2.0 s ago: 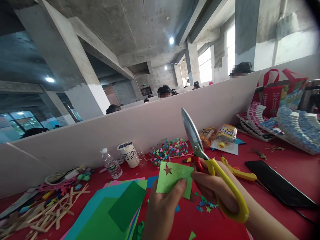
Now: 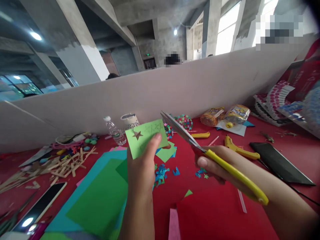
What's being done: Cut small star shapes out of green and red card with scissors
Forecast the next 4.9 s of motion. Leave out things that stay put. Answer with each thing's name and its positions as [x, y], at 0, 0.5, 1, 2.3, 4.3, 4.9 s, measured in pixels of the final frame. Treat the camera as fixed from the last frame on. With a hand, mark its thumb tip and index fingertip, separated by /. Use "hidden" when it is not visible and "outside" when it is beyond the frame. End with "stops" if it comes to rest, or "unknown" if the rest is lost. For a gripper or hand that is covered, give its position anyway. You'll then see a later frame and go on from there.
yellow-handled scissors: [206, 152] [204, 154] [209, 150] [200, 156] hidden [208, 152]
light green card with drawn stars and a star-shaped hole: [146, 138] [150, 135] [153, 135] [150, 138] hidden [158, 134]
left hand: [157, 132]/[150, 132] [164, 131]/[160, 128] [166, 131]/[165, 131] [162, 133]/[166, 139] unknown
right hand: [192, 161]/[213, 174] [193, 161]/[214, 175] [200, 156]/[219, 171] [184, 162]/[210, 176] unknown

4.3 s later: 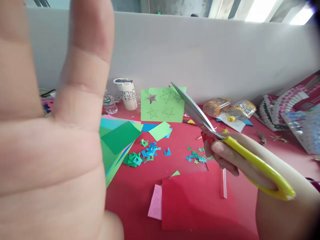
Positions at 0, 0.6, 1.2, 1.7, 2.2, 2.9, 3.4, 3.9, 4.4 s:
yellow-handled scissors: hidden [220, 138] [217, 144] [210, 144] [215, 145] [199, 148] [200, 147] [212, 135] [202, 146]
light green card with drawn stars and a star-shaped hole: hidden [161, 105] [157, 109] [154, 109] [160, 119] [160, 117] [160, 117] [176, 101] [148, 96]

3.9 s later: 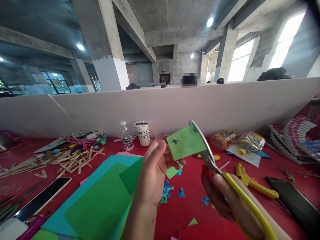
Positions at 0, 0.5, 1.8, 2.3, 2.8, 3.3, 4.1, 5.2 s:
yellow-handled scissors: [221, 173] [213, 185] [219, 193] [218, 193] [219, 193] [220, 194] stops
light green card with drawn stars and a star-shaped hole: [186, 142] [167, 144] [156, 145] stops
left hand: [171, 142]/[177, 140] [172, 145]/[173, 148] [170, 152]/[156, 172] [169, 152]/[159, 173] [171, 153]/[170, 169] [171, 153]/[169, 168] [170, 155]/[166, 170] [168, 153]/[166, 167]
right hand: [209, 172]/[211, 197] [204, 182]/[206, 202] [211, 204]/[211, 209] [206, 209]/[208, 212] [211, 204]/[228, 214] unknown

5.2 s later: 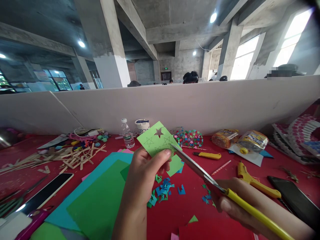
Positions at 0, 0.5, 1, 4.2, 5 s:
yellow-handled scissors: [225, 191] [221, 190] [228, 193] [212, 193] hidden
light green card with drawn stars and a star-shaped hole: [158, 141] [157, 146] [159, 148] [159, 128] [167, 128]
left hand: [169, 151]/[168, 164] [171, 148]/[168, 165] [171, 156]/[168, 162] [160, 140]/[162, 148] [164, 143]/[166, 154]
right hand: [215, 197]/[232, 211] [206, 195]/[228, 213] [221, 200]/[234, 211] [198, 195]/[211, 215] unknown

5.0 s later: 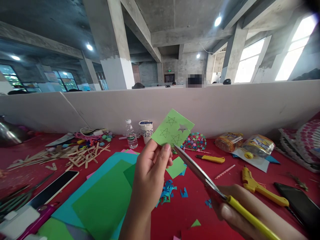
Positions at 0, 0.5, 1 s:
light green card with drawn stars and a star-shaped hole: [173, 130] [181, 137] [182, 136]
left hand: [169, 144]/[171, 155] [174, 148]/[174, 160] [172, 148]/[172, 158]

